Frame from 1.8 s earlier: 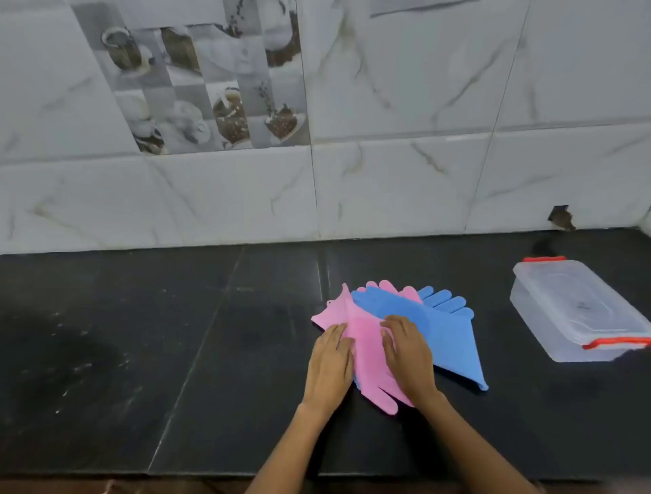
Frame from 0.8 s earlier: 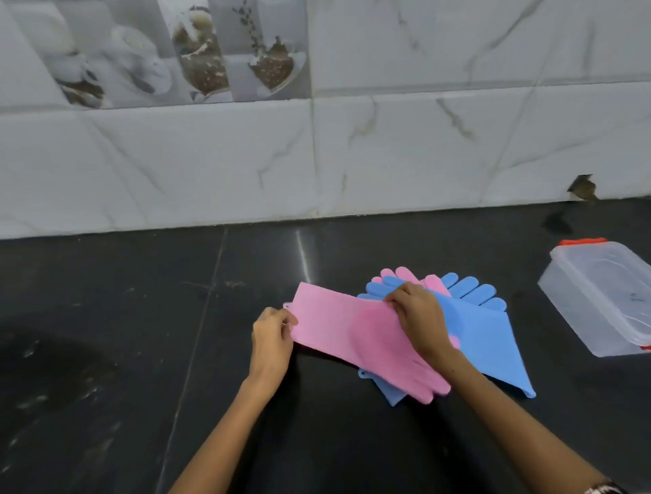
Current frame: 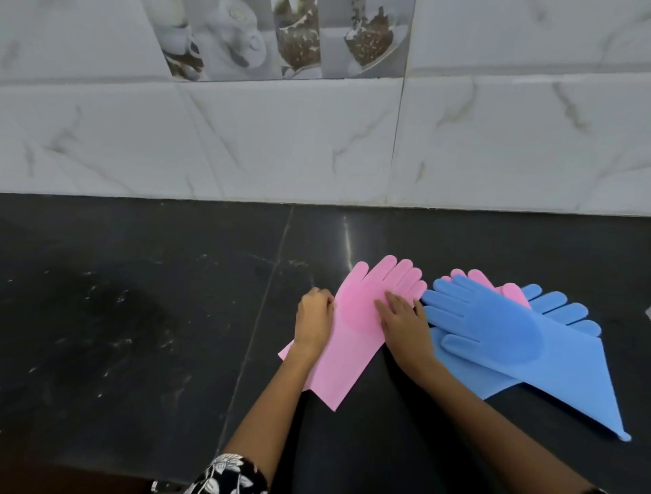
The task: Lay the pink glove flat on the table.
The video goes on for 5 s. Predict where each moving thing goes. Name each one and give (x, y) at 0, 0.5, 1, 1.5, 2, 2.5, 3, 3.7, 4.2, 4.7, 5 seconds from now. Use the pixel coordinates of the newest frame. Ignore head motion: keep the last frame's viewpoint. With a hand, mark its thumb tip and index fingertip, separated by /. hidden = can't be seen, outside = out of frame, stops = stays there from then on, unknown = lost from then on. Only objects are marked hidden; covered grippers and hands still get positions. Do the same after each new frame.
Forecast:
pink rubber glove: (354, 328) (343, 344) (351, 352) (351, 352) (351, 352) (351, 352) (351, 352) (351, 352) (351, 352) (351, 352) (309, 379)
pink rubber glove: (490, 282) (490, 282) (490, 282) (490, 282) (484, 321) (447, 298) (401, 323) (359, 317) (344, 315) (333, 309) (325, 307)
blue rubber glove: (529, 344) (529, 344) (526, 343) (558, 318) (593, 353) stops
left hand: (325, 303)/(330, 305) (302, 333)/(309, 336) (418, 315)/(424, 311) (441, 290)/(439, 285) (473, 288)/(467, 291) (454, 259)/(464, 248) (383, 235)/(386, 221) (345, 301)/(325, 295) (312, 302)/(321, 295) (300, 293)/(308, 287) (296, 284)/(299, 274)
right hand: (385, 317)/(380, 296) (360, 309)/(344, 290) (463, 338)/(475, 316) (617, 320)/(619, 307) (531, 317)/(535, 292) (467, 295)/(461, 277) (419, 284)/(410, 274) (371, 332)/(369, 302) (352, 323)/(351, 294) (342, 323)/(343, 295) (346, 326)/(345, 300)

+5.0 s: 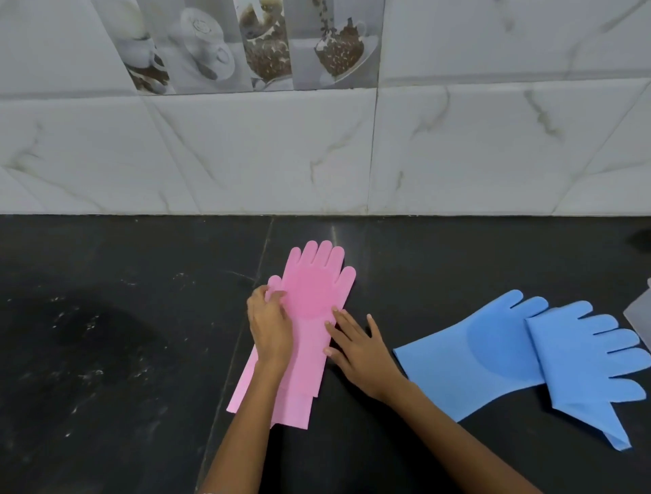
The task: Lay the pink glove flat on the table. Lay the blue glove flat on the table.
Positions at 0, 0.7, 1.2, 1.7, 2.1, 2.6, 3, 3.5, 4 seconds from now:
pink rubber glove: (291, 405) (276, 369) stops
blue rubber glove: (576, 362) (568, 351) (557, 356) (552, 327) (486, 342) (484, 347) (467, 371) (469, 366) (537, 370)
blue rubber glove: (473, 356) (470, 358) (488, 362) (463, 357) (458, 375) stops
left hand: (277, 302)/(279, 291) (501, 353)/(507, 330) (473, 328)/(482, 321) (427, 320)/(437, 315) (415, 310)/(424, 313) (423, 360)/(436, 358) (385, 381)/(405, 377) (403, 344)/(414, 347) (485, 288)/(495, 277)
right hand: (329, 344)/(327, 316) (565, 363)/(576, 346) (583, 348)/(583, 340) (577, 285)/(559, 283) (529, 367)/(530, 362) (492, 357)/(485, 339) (496, 352)/(486, 348) (502, 325)/(494, 325) (578, 363)/(588, 358)

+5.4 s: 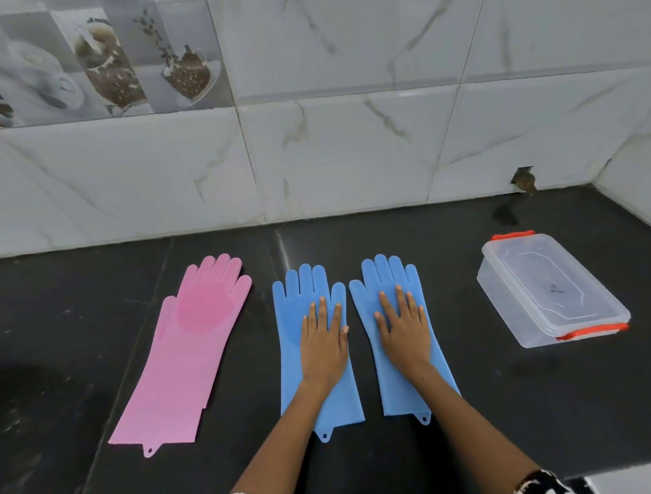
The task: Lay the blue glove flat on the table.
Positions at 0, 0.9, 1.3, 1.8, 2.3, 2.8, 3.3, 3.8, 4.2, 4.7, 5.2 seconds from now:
blue rubber glove: (402, 336) (402, 336) (408, 346) (408, 345) (335, 330) (324, 354) (319, 351) (317, 353) stops
blue rubber glove: (315, 351) (315, 351) (315, 351) (315, 351) (315, 351) (315, 351) (315, 351) (315, 351) (306, 364) (306, 361) (304, 355)
left hand: (344, 324)/(335, 298) (361, 311)/(353, 295) (435, 305)/(426, 315) (413, 298)/(418, 305) (308, 292)/(308, 290) (288, 310)/(286, 316) (280, 314)/(277, 313) (290, 370)/(289, 361) (284, 373)/(281, 363) (268, 360)/(293, 340) (212, 294)/(226, 282)
right hand: (378, 315)/(384, 292) (419, 336)/(426, 316) (445, 361)/(451, 359) (447, 363)/(440, 354) (331, 357)/(332, 354) (349, 304)/(356, 306) (339, 305)/(345, 300) (350, 376)/(355, 369) (346, 383)/(351, 375) (356, 346)/(326, 335) (349, 357)/(335, 349)

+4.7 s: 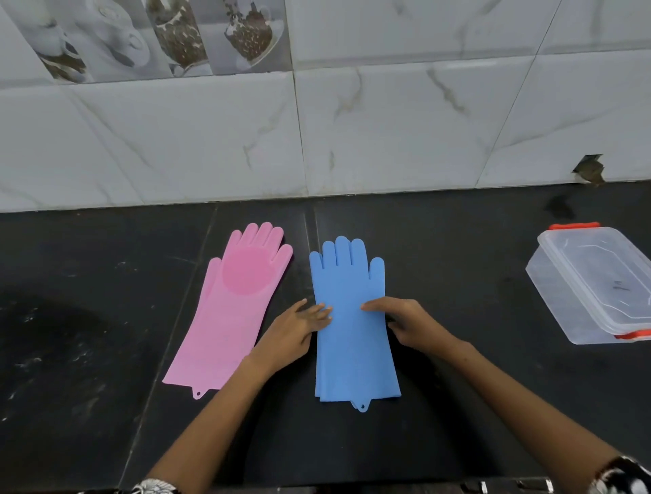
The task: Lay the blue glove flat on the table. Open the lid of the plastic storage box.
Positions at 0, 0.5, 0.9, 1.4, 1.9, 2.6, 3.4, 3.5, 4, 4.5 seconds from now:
blue rubber glove: (352, 324) (352, 322) (348, 290) (348, 279) (350, 295) (341, 292) stops
blue rubber glove: (348, 330) (349, 327) (345, 285) (345, 275) (340, 293) (336, 288) stops
clear plastic storage box with red latches: (588, 295) (588, 295) (588, 295) (588, 295) (588, 295) (588, 295) (588, 295) (588, 295) (588, 295) (575, 290)
left hand: (308, 326)/(333, 310) (260, 258)/(272, 248) (313, 305)/(320, 310) (314, 295)/(326, 304) (327, 311)/(325, 322) (322, 309)/(317, 306) (338, 285)/(325, 260) (338, 286)/(325, 260) (372, 276)/(377, 270) (504, 304)/(508, 298)
right hand: (395, 322)/(366, 308) (387, 332)/(373, 322) (384, 298)/(378, 293) (380, 291)/(379, 290) (378, 310)/(381, 308) (344, 289)/(345, 264) (351, 287)/(355, 260) (350, 287)/(355, 260) (408, 266)/(405, 256) (573, 304)/(603, 272)

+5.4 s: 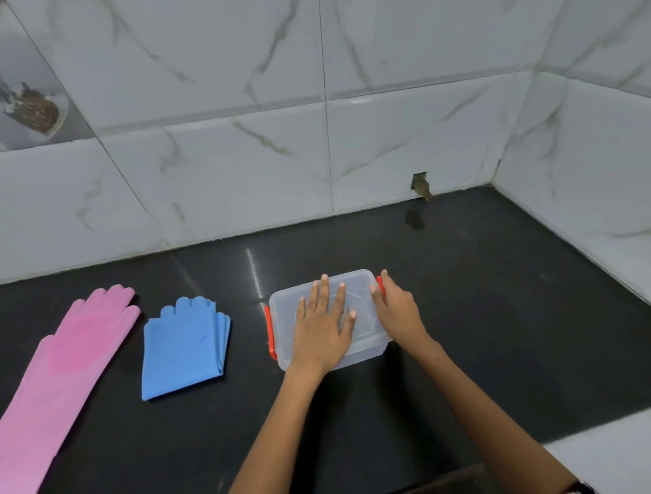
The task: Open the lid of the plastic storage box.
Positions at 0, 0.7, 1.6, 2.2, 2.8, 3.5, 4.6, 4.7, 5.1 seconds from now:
clear plastic storage box with red latches: (331, 331) (329, 328) (331, 330) (317, 340) (311, 342) (307, 331) stops
clear plastic lid: (328, 316) (328, 312) (329, 314) (314, 323) (306, 326) (389, 277) (413, 321) stops
left hand: (349, 307)/(338, 276) (342, 304)/(326, 273) (263, 291)/(274, 300) (291, 377)/(249, 291) (285, 374)/(236, 291) (292, 343)/(256, 283) (328, 312)/(305, 279) stops
right hand: (375, 285)/(381, 271) (368, 278)/(371, 257) (327, 286)/(328, 262) (290, 340)/(304, 283) (300, 362)/(282, 306) (349, 274)/(389, 245) (371, 301)/(419, 292) (371, 302)/(419, 293) (366, 309)/(414, 293)

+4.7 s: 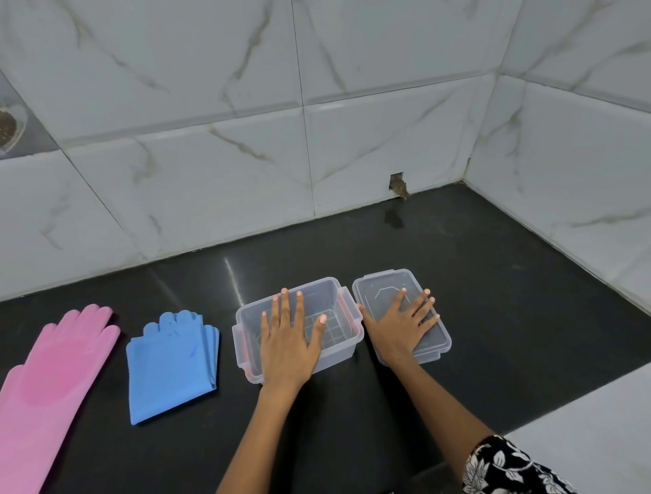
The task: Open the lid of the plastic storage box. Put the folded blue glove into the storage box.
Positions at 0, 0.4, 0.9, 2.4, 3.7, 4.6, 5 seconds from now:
blue rubber glove: (170, 368) (170, 368) (170, 368) (186, 385) (255, 314) (302, 313) (303, 320)
blue rubber glove: (179, 361) (179, 361) (179, 361) (183, 397) (253, 327) (300, 324) (300, 330)
left hand: (322, 316)/(296, 285) (320, 316)/(294, 286) (291, 307)/(275, 283) (140, 377)/(141, 349) (201, 331)/(197, 299) (266, 329)/(246, 301) (273, 336)/(255, 315)
right hand: (360, 303)/(405, 290) (356, 309)/(400, 291) (362, 270)/(360, 262) (209, 397)/(228, 360) (292, 308)/(287, 281) (340, 301)/(332, 279) (338, 305)/(327, 288)

